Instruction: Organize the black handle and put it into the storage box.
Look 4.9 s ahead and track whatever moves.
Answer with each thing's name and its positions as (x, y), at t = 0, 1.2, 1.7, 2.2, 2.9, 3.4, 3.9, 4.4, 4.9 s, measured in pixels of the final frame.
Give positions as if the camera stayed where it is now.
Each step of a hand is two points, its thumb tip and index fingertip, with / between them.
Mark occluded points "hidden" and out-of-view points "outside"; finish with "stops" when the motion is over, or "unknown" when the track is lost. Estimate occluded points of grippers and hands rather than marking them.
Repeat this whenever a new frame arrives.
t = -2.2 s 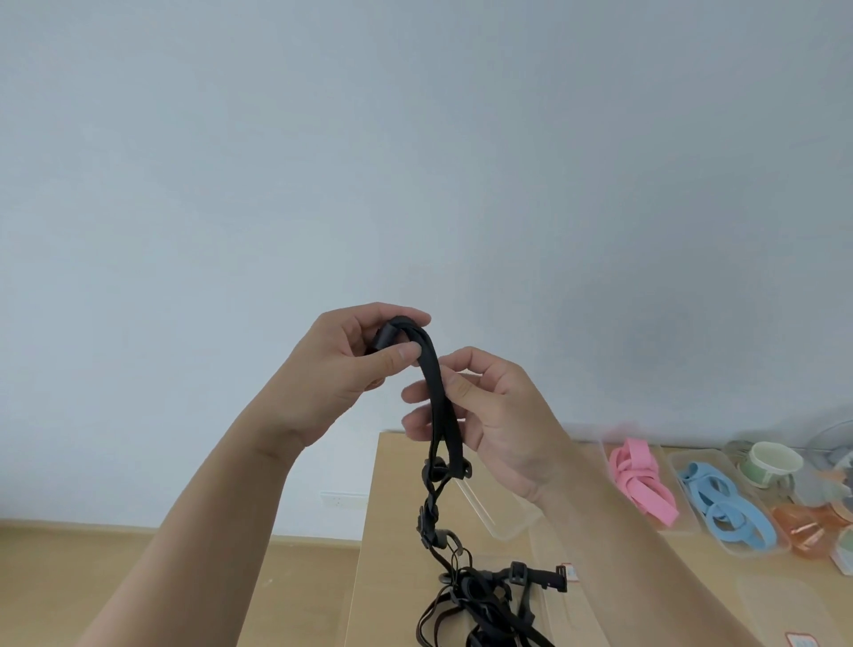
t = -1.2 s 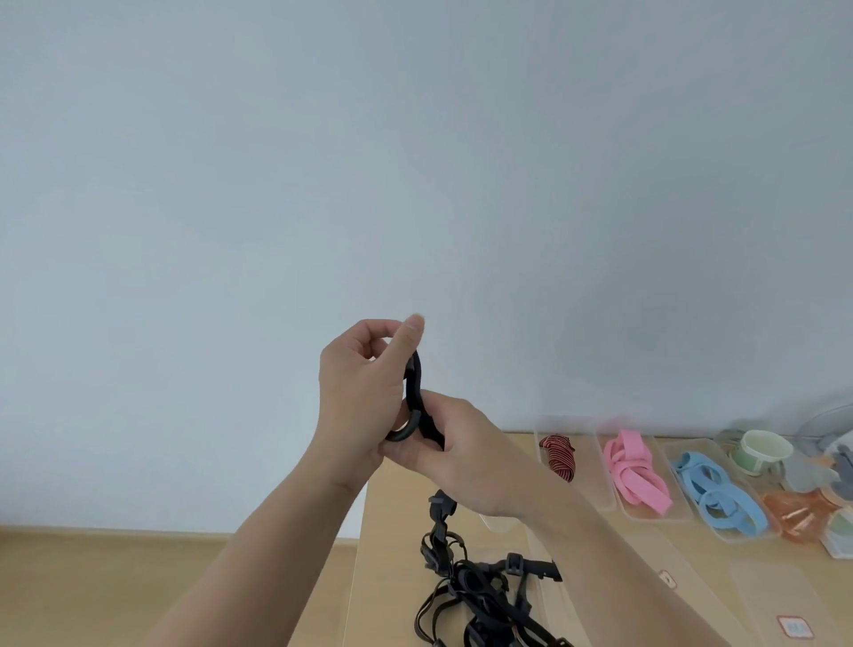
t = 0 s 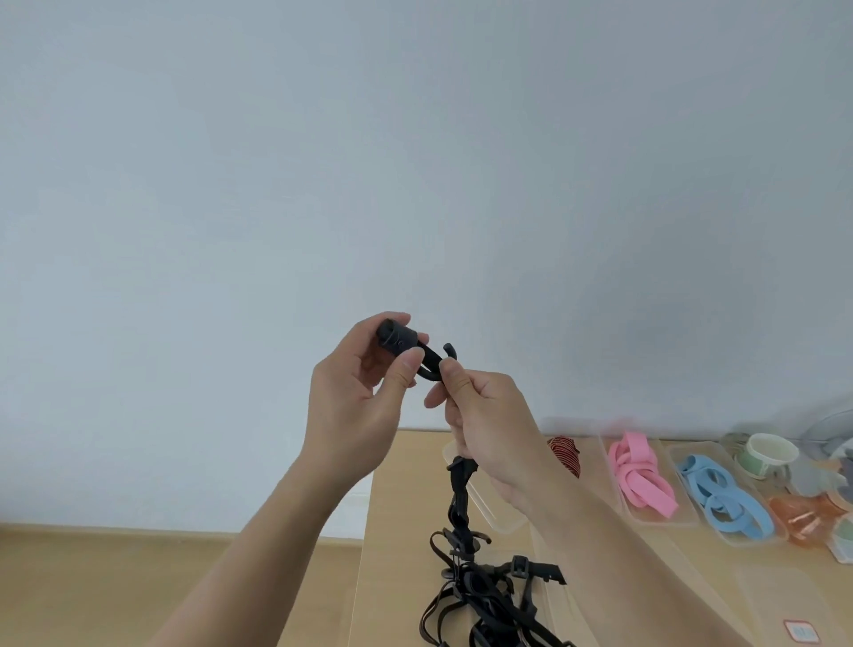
black strap with hooks: (426, 363) (466, 386) (456, 387) (461, 357) (461, 383) (512, 411) (468, 354) (473, 415) (505, 399)
left hand: (409, 353)/(410, 324) (426, 398)/(452, 343) (429, 367)/(429, 337) (432, 353)/(419, 335) (450, 384)/(451, 375) (493, 406)/(459, 389) (456, 360)/(436, 360) (455, 420)/(450, 412) (479, 395)/(457, 381)
right hand: (446, 356)/(428, 410) (425, 389)/(443, 404) (437, 418)/(431, 399) (456, 367)/(455, 375) (449, 408)/(475, 426) (475, 368)/(487, 370) (446, 378)/(436, 431) (462, 445)/(487, 423) (460, 333)/(461, 373)

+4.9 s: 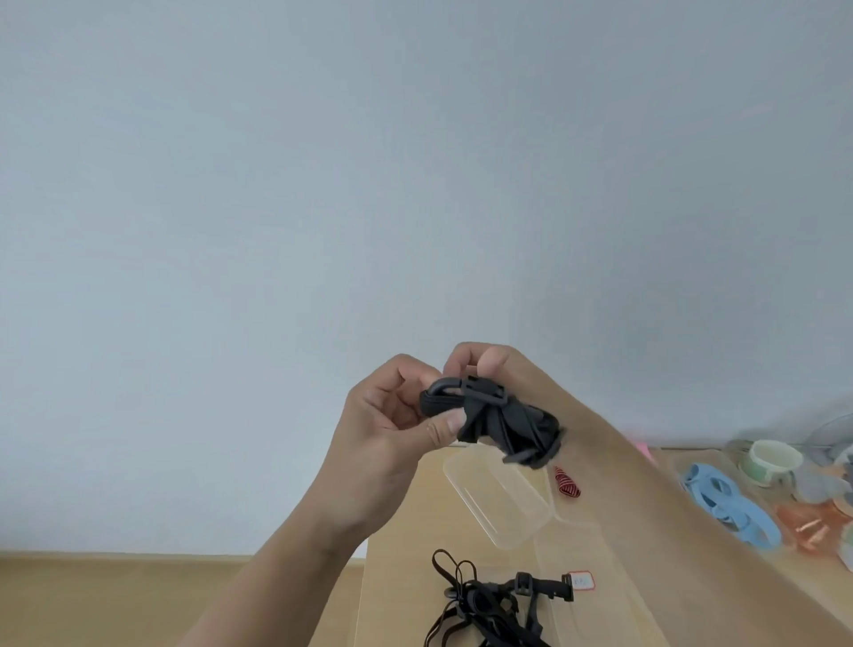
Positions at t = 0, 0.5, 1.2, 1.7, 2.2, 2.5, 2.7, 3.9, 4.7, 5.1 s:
black strap with hooks: (494, 416) (433, 350) (437, 369) (468, 394) (492, 406) (498, 419) (485, 409) (448, 407) (442, 380) (432, 385)
left hand: (468, 412)/(446, 400) (416, 359)/(394, 353) (416, 370)/(401, 367) (438, 391)/(452, 380) (468, 383)/(485, 362) (477, 396)/(485, 377) (469, 391)/(468, 371) (443, 370)/(456, 366) (443, 395)/(456, 341) (449, 383)/(459, 348)
right hand: (449, 352)/(452, 391) (456, 394)/(450, 388) (439, 409)/(459, 408) (494, 359)/(502, 403) (505, 324)/(520, 390) (493, 330)/(517, 390) (482, 325)/(491, 383) (472, 344)/(445, 366) (466, 361)/(485, 384) (455, 335)/(422, 381)

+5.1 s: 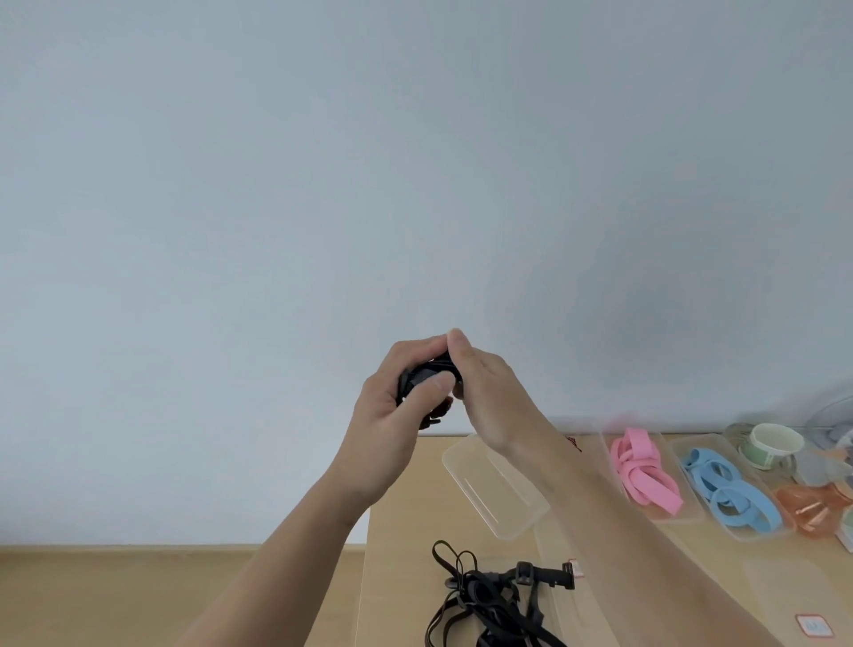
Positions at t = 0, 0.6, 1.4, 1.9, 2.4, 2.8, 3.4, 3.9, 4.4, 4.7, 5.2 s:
black strap with hooks: (428, 380) (441, 396) (491, 481) (490, 472) (489, 487) stops
black strap with hooks: (508, 600) (508, 600) (508, 600) (508, 600) (523, 615) (519, 598) (510, 574) (522, 577) (502, 558) (490, 533) (447, 507)
black strap with hooks: (481, 619) (481, 619) (481, 619) (481, 619) (481, 619) (515, 646) (507, 620) (508, 626) (520, 636) stops
left hand: (446, 379)/(455, 342) (449, 415)/(457, 359) (471, 477)/(471, 474) (470, 469)/(466, 468) (507, 581)/(502, 559) (506, 574)/(502, 560) (496, 572)/(487, 563) (515, 586)/(508, 543) (483, 498)/(490, 525) (472, 498)/(481, 464) (406, 392)/(420, 392)
right hand: (451, 328)/(417, 376) (464, 375)/(453, 395) (495, 487)/(507, 499) (493, 483)/(507, 492) (551, 601)/(544, 569) (539, 563)/(530, 536) (523, 578)/(520, 562) (508, 569)/(497, 544) (492, 517)/(476, 511) (464, 483)/(457, 482) (446, 495)/(455, 504)

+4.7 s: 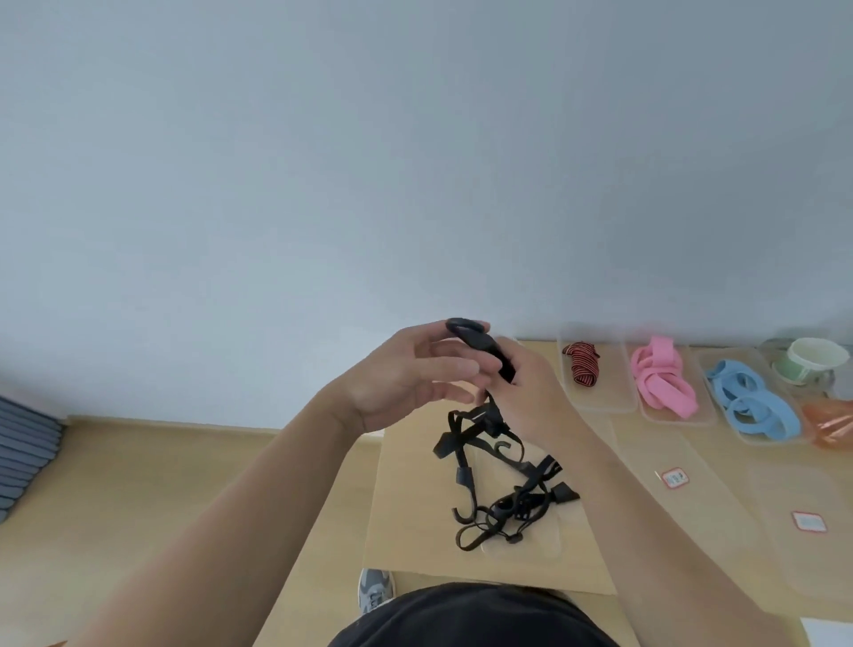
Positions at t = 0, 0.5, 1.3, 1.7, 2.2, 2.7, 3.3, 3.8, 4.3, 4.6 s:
black strap with hooks: (488, 394) (455, 371) (414, 293) (431, 285) (374, 308) (379, 318) (413, 295) (446, 289) (444, 264) (446, 260)
left hand: (474, 366)/(487, 341) (415, 264)/(429, 266) (360, 116)/(353, 142) (403, 170)/(383, 216) (312, 254)/(338, 260) (353, 323)/(334, 312) (388, 314)/(413, 306) (423, 226)/(434, 242) (407, 211)/(416, 224) (406, 207)/(409, 211)
right hand: (471, 361)/(464, 358) (455, 374)/(463, 382) (448, 372)/(459, 414) (389, 356)/(420, 343) (375, 268)/(355, 270) (374, 303)/(380, 282) (390, 296)/(425, 284) (459, 225)/(425, 283) (429, 266)/(422, 309) (431, 258)/(416, 313)

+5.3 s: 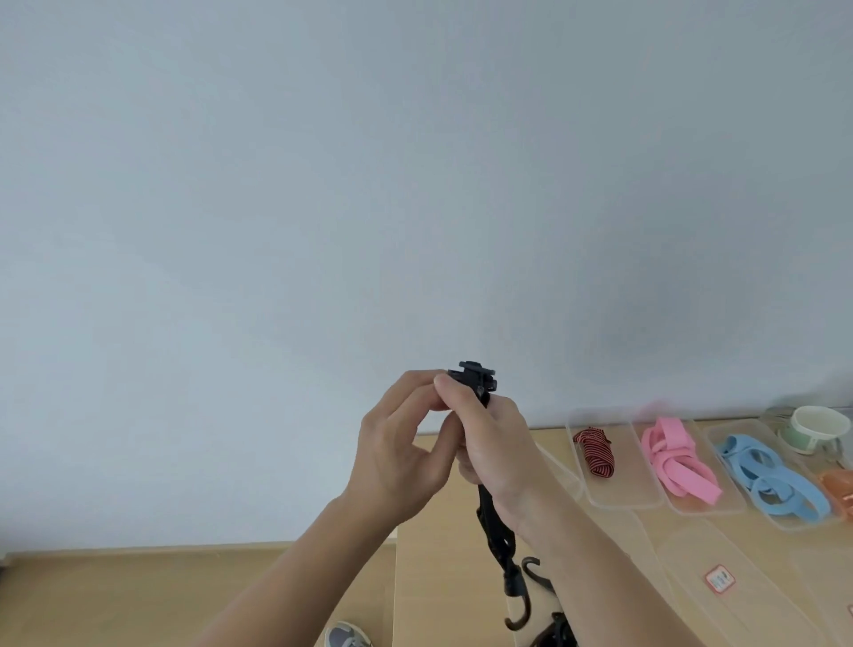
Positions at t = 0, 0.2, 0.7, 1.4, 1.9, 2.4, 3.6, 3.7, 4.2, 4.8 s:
black strap with hooks: (476, 387) (464, 396) (434, 448) (425, 404) (462, 402) (441, 432) (461, 447) (465, 454) (441, 441) (371, 393)
left hand: (447, 404)/(465, 392) (419, 407)/(437, 392) (425, 428)/(431, 421) (403, 376)/(394, 366) (426, 428)/(458, 402) (440, 418)/(442, 426) (450, 463)/(468, 462) (446, 476)/(460, 475) (417, 440)/(439, 463) (354, 385)/(382, 384)
right hand: (438, 382)/(450, 434) (425, 408)/(452, 445) (407, 517)/(391, 478) (448, 376)/(398, 439) (448, 388)/(444, 427) (431, 426)/(440, 476) (441, 470)/(461, 454) (438, 463)/(460, 447) (417, 406)/(437, 441) (413, 417)/(430, 486)

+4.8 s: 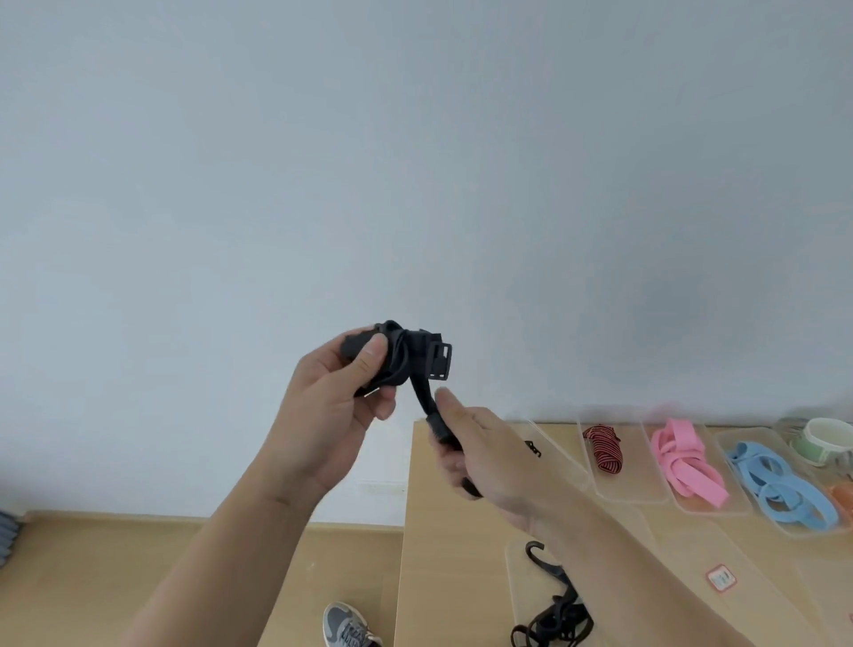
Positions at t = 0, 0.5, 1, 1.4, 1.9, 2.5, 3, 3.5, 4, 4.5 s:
black strap with hooks: (403, 358) (404, 360) (401, 363) (431, 382) (428, 404) (451, 384) (465, 428) (489, 424) (568, 455) (546, 460)
left hand: (389, 347)/(414, 350) (391, 353)/(397, 344) (391, 356)/(387, 340) (425, 380)/(427, 351) (431, 394)/(443, 354) (446, 371)/(440, 347) (473, 399)/(466, 405) (474, 402)/(479, 400) (516, 456)/(517, 442) (529, 477)/(520, 452)
right hand: (439, 383)/(452, 447) (425, 415)/(426, 451) (431, 413)/(418, 402) (469, 347)/(467, 394) (443, 353)/(474, 405) (483, 324)/(444, 314) (483, 367)/(441, 406) (504, 401)/(487, 384) (579, 468)/(573, 450) (559, 471)/(558, 465)

